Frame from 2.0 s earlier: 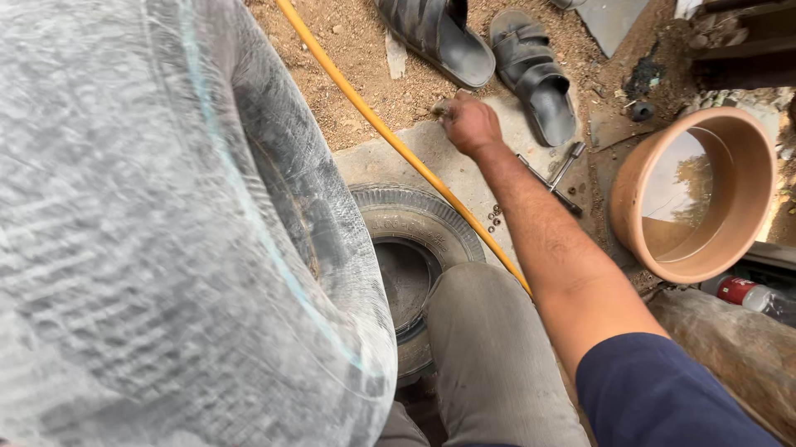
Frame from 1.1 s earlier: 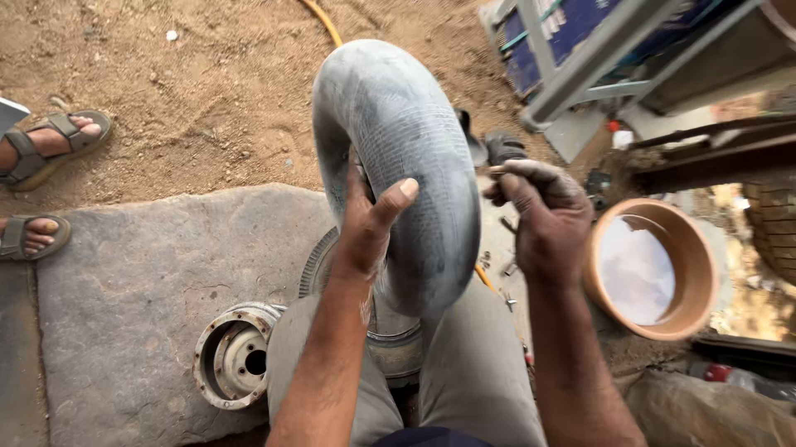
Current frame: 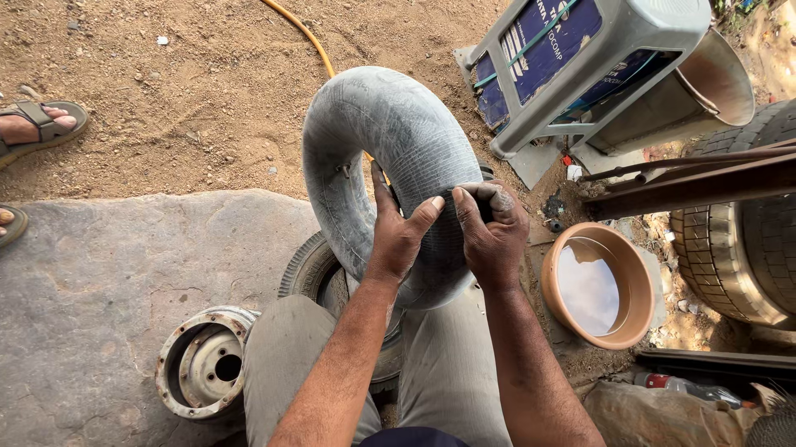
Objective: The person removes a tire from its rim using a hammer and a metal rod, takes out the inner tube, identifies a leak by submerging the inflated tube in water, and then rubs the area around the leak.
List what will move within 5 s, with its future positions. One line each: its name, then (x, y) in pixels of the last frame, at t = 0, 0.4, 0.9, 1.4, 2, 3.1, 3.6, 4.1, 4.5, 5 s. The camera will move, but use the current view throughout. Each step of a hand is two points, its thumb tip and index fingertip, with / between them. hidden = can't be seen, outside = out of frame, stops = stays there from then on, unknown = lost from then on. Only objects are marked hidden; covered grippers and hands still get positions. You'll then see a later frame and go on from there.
gray inflated inner tube: (396, 180) (396, 180) (395, 181) (388, 183) (467, 221) hidden (644, 267) (628, 273) (620, 283) (620, 285)
left hand: (435, 204)/(378, 164) (439, 202)/(382, 164) (433, 203)/(382, 159) (400, 225)/(407, 213) (474, 223)/(449, 181) (581, 263)/(594, 215) (568, 251)/(561, 204) (598, 242)/(615, 191) (592, 244)/(597, 199) (587, 255)/(591, 204)
right hand: (459, 191)/(461, 194) (455, 189)/(463, 192) (468, 189)/(462, 188) (442, 230)/(439, 224) (462, 325)/(550, 288) unknown

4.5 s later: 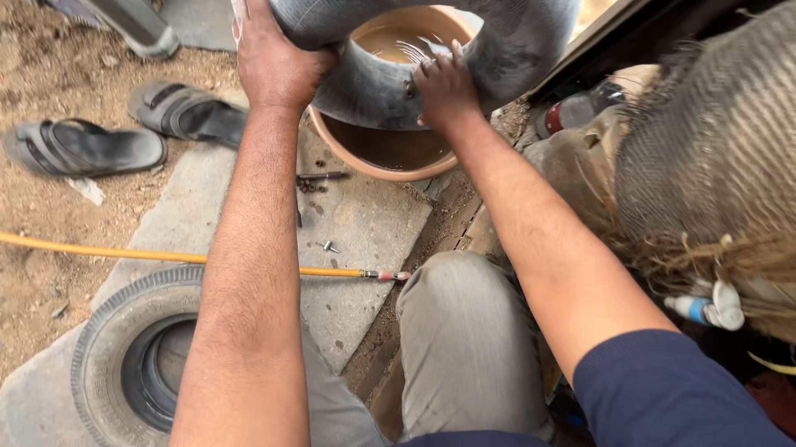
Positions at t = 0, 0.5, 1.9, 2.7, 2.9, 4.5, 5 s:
gray inflated inner tube: (423, 52) (431, 48) (444, 45) (452, 42) (445, 35) (429, 50) (460, 52)
left hand: (338, 50)/outside (350, 68)/outside (358, 45)/(303, 10) unknown
right hand: (418, 119)/(415, 62) (425, 101)/(418, 78) (415, 120)/(408, 59) (426, 103)/(436, 63) (428, 118)/(433, 72) (415, 99)/(416, 71) (374, 115)/(385, 33)

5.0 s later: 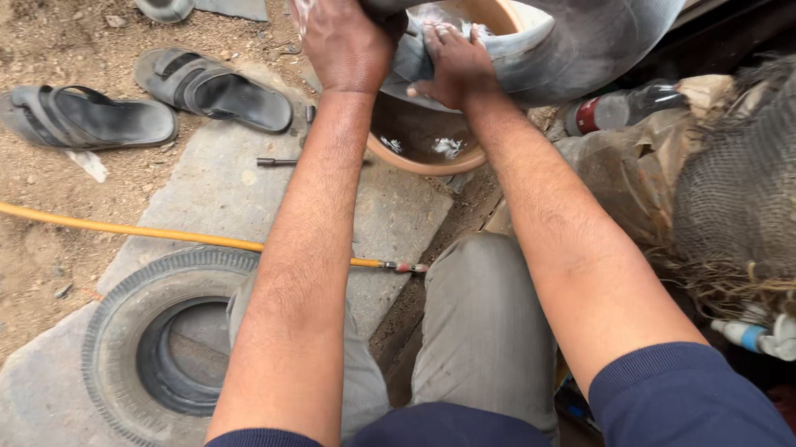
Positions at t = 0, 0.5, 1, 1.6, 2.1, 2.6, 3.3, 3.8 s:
gray inflated inner tube: (504, 37) (498, 36) (497, 28) (478, 32) (473, 31) (493, 21) (494, 11) (499, 27)
right hand: (404, 99)/(424, 10) (452, 87)/(472, 46) (446, 104)/(463, 71) (453, 95)/(465, 80) (449, 106)/(467, 65) (425, 105)/(445, 26) (446, 83)/(474, 55) (438, 106)/(461, 78)

